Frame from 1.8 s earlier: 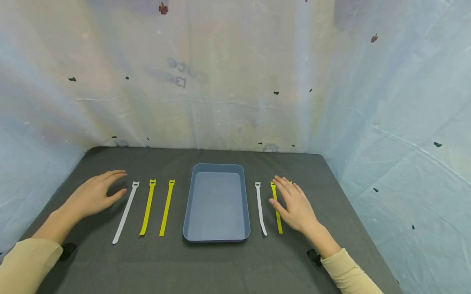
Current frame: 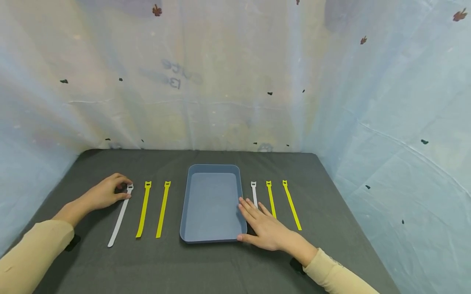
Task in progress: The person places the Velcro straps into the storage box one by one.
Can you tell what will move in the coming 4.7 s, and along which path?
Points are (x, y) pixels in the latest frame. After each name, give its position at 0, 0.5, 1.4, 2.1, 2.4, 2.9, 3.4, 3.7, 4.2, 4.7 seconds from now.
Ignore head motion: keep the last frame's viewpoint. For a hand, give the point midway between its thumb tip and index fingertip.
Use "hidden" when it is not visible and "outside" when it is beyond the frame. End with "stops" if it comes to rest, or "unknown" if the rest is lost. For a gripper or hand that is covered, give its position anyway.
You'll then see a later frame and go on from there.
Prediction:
white Velcro strap: (121, 215) (121, 215) (121, 217) (117, 211) (118, 208) (147, 199) (181, 197) (202, 196) (220, 195) (229, 195)
left hand: (128, 192) (126, 191) (125, 195) (120, 186) (125, 181) (146, 171) (179, 170) (200, 171) (221, 172) (231, 174)

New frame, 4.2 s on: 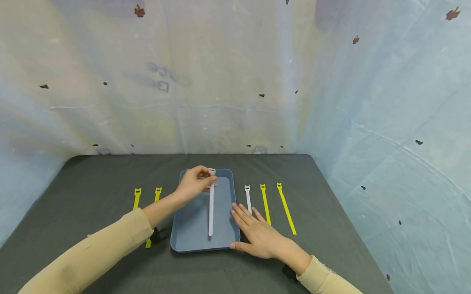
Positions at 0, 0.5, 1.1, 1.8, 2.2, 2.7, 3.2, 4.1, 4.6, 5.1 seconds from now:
white Velcro strap: (211, 203) (221, 202) (229, 207) (228, 211) stops
left hand: (212, 178) (223, 179) (226, 187) (225, 191) (225, 190) (225, 188) (224, 178) (200, 163) (168, 169) (142, 178)

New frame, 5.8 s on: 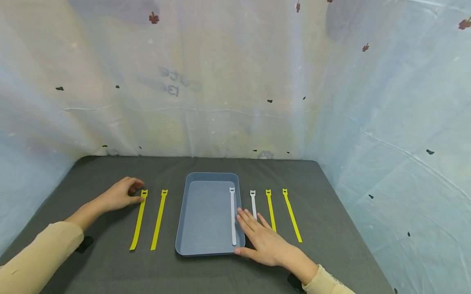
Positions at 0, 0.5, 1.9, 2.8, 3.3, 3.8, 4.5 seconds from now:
yellow Velcro strap: (139, 220) (140, 221) (140, 228) (140, 228) (146, 226) (164, 233) hidden
left hand: (140, 194) (140, 198) (138, 202) (137, 198) (136, 194) (141, 189) (165, 184)

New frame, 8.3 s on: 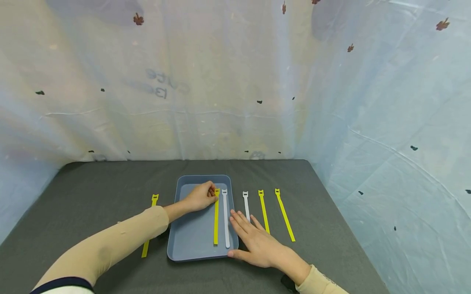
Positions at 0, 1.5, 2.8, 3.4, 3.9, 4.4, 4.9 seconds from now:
yellow Velcro strap: (146, 247) (146, 247) (146, 247) (146, 247) (146, 247) (150, 232) (148, 233)
left hand: (213, 197) (214, 193) (184, 167) (155, 178) (151, 193) (153, 201) (153, 201)

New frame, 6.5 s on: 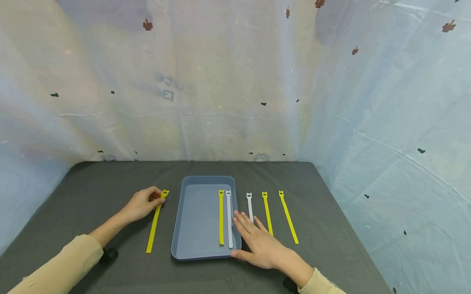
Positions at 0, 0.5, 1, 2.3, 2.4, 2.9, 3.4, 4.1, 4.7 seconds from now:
yellow Velcro strap: (155, 221) (158, 219) (157, 212) (192, 211) (194, 211) (204, 212) (208, 218) (212, 219) (213, 219)
left hand: (160, 200) (163, 196) (162, 188) (194, 188) (196, 189) (205, 191) (210, 196) stops

